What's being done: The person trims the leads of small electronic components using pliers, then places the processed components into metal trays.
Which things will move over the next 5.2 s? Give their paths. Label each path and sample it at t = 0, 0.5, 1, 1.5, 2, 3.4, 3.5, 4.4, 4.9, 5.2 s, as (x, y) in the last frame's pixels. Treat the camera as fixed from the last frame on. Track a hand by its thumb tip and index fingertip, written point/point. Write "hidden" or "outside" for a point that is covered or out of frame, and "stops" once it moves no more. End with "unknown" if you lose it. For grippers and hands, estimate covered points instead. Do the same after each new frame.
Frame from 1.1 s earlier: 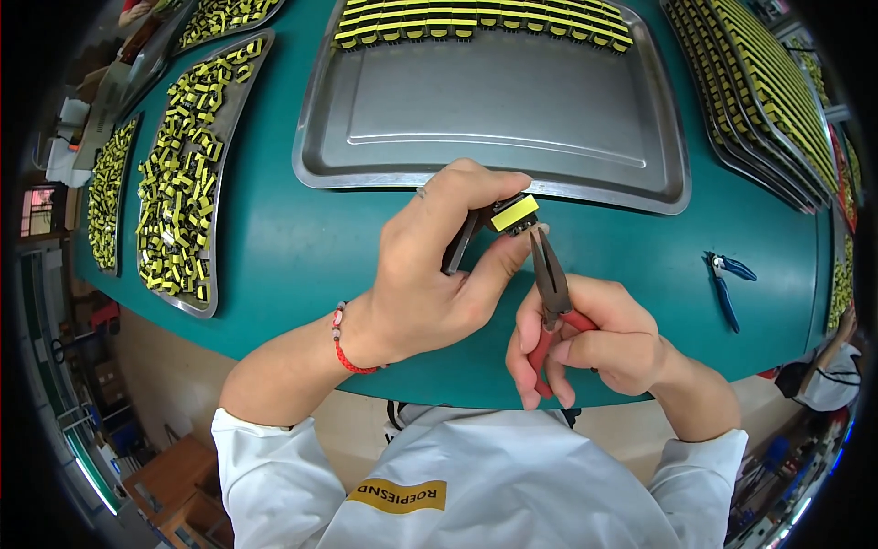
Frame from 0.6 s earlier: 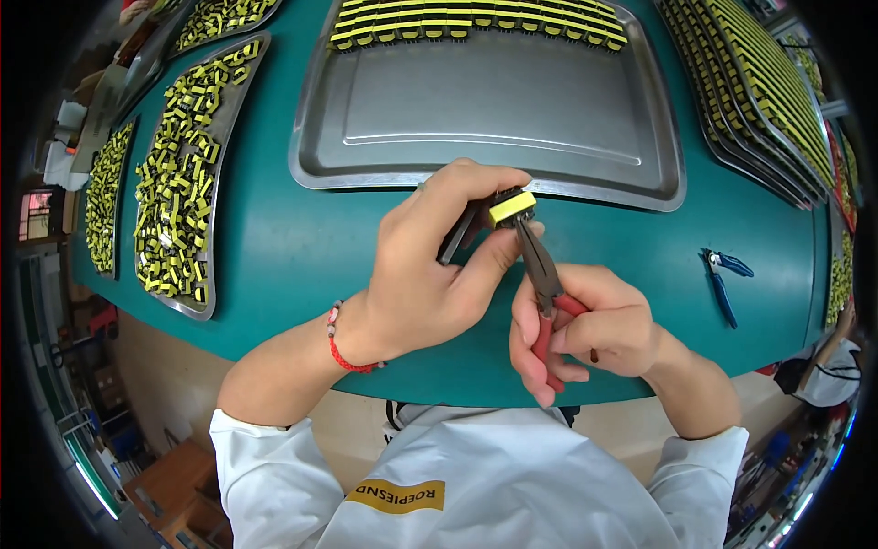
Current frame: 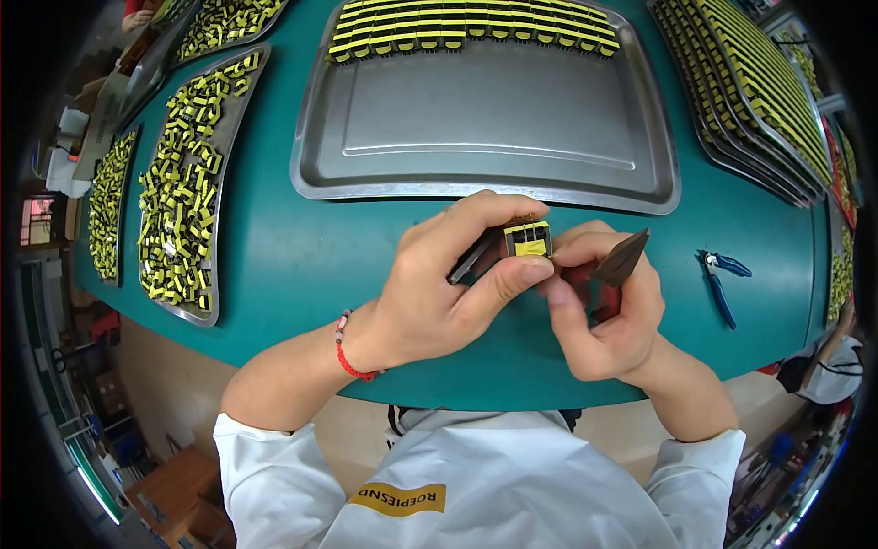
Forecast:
red-handled needle-nose pliers: (610, 274) (546, 306) (551, 291) (592, 263) (604, 291) (558, 276) (554, 266) (555, 249) (642, 260) (603, 265)
small yellow and black transformer: (528, 242) (511, 226) (507, 218) (533, 240) (532, 268) (505, 274) (502, 268) (501, 247) (495, 287) (492, 292)
dark square metal plate: (473, 255) (456, 260) (453, 247) (481, 260) (461, 239) (504, 241) (499, 241) (487, 268) (475, 293) (478, 307)
left hand: (543, 271)/(538, 210) (514, 243)/(521, 188) (513, 237)/(516, 187) (544, 264)/(540, 217) (398, 160)/(517, 164) (471, 209)/(553, 209) (468, 189)/(553, 200) (494, 184)/(533, 188) (521, 266)/(549, 200) (518, 266)/(549, 204)
right hand: (566, 284)/(562, 258) (567, 364)/(510, 339) (553, 338)/(528, 314) (525, 262)/(558, 229) (534, 303)/(551, 236) (506, 303)/(511, 253) (504, 297)/(511, 246) (529, 266)/(526, 228) (581, 268)/(585, 256) (542, 292)/(543, 249)

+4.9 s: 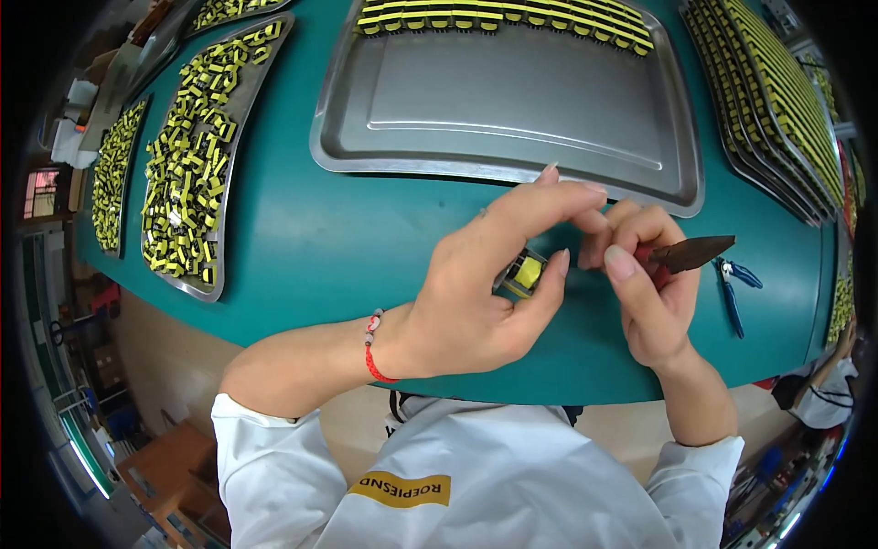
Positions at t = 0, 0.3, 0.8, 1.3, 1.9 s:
red-handled needle-nose pliers: (669, 258) (630, 260) (610, 276) (600, 262) (637, 292)
small yellow and black transformer: (524, 273) (523, 279) (530, 262) (536, 249) (587, 261)
dark square metal plate: (503, 279) (508, 294) hidden hidden (426, 177)
left hand: (549, 255)/(588, 188) (547, 254)/(592, 192) (565, 281)/(602, 188) (557, 274)/(576, 162) (469, 134)/(507, 112)
right hand: (610, 261)/(614, 250) (566, 283)/(571, 239) (547, 282)/(547, 237) (533, 276)/(539, 235) (562, 280)/(604, 243)

